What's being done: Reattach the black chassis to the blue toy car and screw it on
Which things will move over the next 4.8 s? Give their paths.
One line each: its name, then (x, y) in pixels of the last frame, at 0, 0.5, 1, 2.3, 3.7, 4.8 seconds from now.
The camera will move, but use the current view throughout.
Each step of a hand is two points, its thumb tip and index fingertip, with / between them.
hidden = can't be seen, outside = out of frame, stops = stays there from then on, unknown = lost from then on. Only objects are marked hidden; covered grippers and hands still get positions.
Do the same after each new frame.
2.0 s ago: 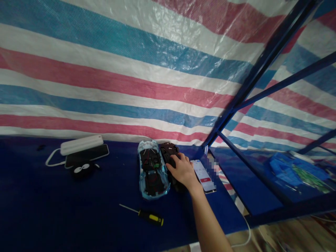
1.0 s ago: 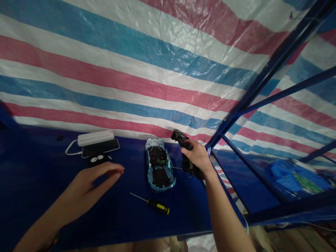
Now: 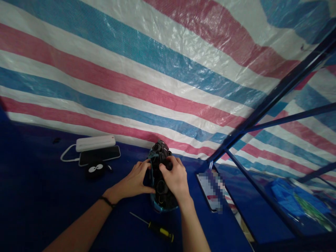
left hand: (153, 190)/(153, 169) (151, 189)/(152, 170) (149, 190)/(152, 169) (147, 187)/(156, 167) (148, 185)/(155, 170) (149, 185)/(156, 164)
right hand: (162, 163)/(164, 159) (156, 168)/(159, 164) (155, 170)/(158, 165) (154, 168)/(159, 163) (155, 169)/(158, 165) (154, 166)/(157, 163)

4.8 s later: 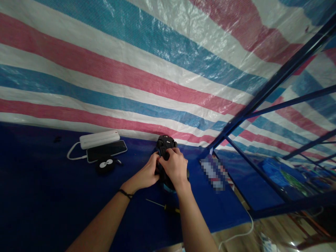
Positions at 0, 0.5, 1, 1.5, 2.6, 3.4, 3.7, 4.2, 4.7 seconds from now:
black toy car chassis: (167, 161) (168, 162) (168, 163) (171, 164) (176, 161) (176, 157) (174, 159) (173, 160) (172, 164)
blue toy car body: (167, 167) (168, 167) (168, 168) (171, 167) (175, 162) (175, 159) (173, 160) (172, 162) (171, 167)
left hand: (160, 174)/(164, 155) (159, 174)/(164, 156) (156, 174)/(163, 158) (164, 163)/(161, 158) (165, 164)/(156, 156) (170, 162)/(162, 154) (167, 161)/(160, 156) (166, 162)/(160, 157) (167, 162)/(163, 166)
right hand: (163, 157)/(165, 154) (165, 157)/(166, 154) (165, 156)/(167, 154) (178, 152)/(176, 149) (181, 156)/(176, 147) (183, 161)/(180, 145) (180, 160)/(177, 145) (179, 161)/(176, 147) (175, 161)/(172, 154)

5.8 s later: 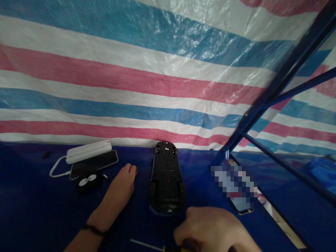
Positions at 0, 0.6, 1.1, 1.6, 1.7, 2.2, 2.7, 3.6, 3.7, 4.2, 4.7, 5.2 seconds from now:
black and yellow screwdriver: (169, 249) (172, 175) (174, 175) (174, 175) (174, 175) (173, 177) (172, 178) (178, 173) (178, 172) (194, 146) (196, 159) (192, 161)
left hand: (131, 172)/(136, 177) (147, 167)/(147, 167) (151, 167)/(150, 168) (151, 167)/(150, 169) (150, 168)/(150, 170) (152, 168)/(150, 171) (153, 169)/(151, 172) (154, 171)/(152, 181) (155, 171)/(153, 182) (158, 179)/(156, 163) (163, 194)/(161, 169) (163, 194)/(162, 169)
right hand: outside (180, 182)/(178, 182) (182, 180)/(179, 181) (181, 181)/(179, 181) (182, 182)/(179, 182) (184, 185)/(178, 183) (184, 186)/(175, 178) (185, 175)/(185, 168) (188, 174)/(185, 167) (197, 140)/(197, 139) (195, 143)/(201, 159) (190, 145)/(199, 160)

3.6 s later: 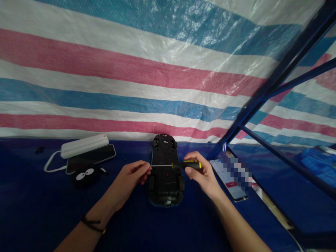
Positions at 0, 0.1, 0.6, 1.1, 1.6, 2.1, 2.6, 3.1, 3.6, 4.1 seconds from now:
black and yellow screwdriver: (176, 165) (177, 164) (194, 138) (196, 151) (192, 152) (185, 159) (185, 160) (182, 161) (186, 159) (199, 151)
left hand: (153, 163)/(151, 173) (153, 164)/(152, 174) (157, 171)/(154, 156) (162, 185)/(160, 161) (163, 186)/(160, 161) (163, 179)/(166, 167) (161, 175)/(165, 178) (161, 176)/(165, 178) (161, 176)/(161, 162) (166, 185)/(160, 160)
right hand: (184, 167)/(184, 160) (187, 166)/(184, 159) (196, 131)/(197, 131) (195, 135)/(201, 150) (190, 137)/(198, 152) (200, 134)/(201, 151) (199, 135)/(198, 152) (196, 138)/(197, 154) (201, 137)/(201, 152) (200, 135)/(209, 150)

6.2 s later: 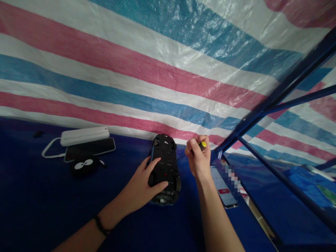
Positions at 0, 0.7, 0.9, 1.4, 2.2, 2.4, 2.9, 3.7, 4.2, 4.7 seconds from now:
black and yellow screwdriver: (193, 150) (194, 149) (194, 148) (192, 146) (191, 148) (187, 147) (189, 150) (174, 156) (171, 160) (176, 153)
left hand: (164, 182)/(159, 159) (122, 153)/(125, 156) (123, 152)/(123, 157) (126, 153)/(129, 158) (162, 174)/(166, 176) (163, 175)/(166, 178) (164, 177)/(165, 180) (149, 154)/(145, 166) (150, 154)/(145, 167) (147, 151)/(146, 152)
right hand: (193, 138)/(198, 141) (193, 138)/(200, 143) (205, 135)/(197, 137) (203, 136)/(193, 136) (195, 136)/(195, 137) (189, 138)/(191, 140) (186, 138)/(192, 143) (177, 148)/(176, 154) (169, 156)/(169, 160) (178, 145)/(177, 151)

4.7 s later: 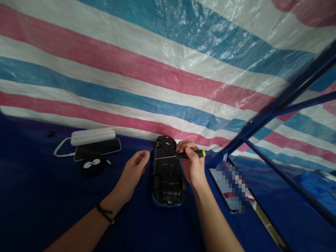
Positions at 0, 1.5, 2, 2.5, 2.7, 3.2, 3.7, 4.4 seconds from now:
black and yellow screwdriver: (181, 155) (167, 147) (159, 142) (164, 144) (160, 141) (164, 143) (169, 143) (164, 142)
left hand: (153, 153)/(151, 154) (164, 172)/(164, 157) stops
right hand: (184, 147)/(182, 153) (159, 139)/(164, 151) (162, 133)/(159, 135) (155, 136)/(164, 137) (160, 132)/(157, 134) (160, 137)/(166, 135) (165, 130)/(170, 134) (157, 137)/(166, 137)

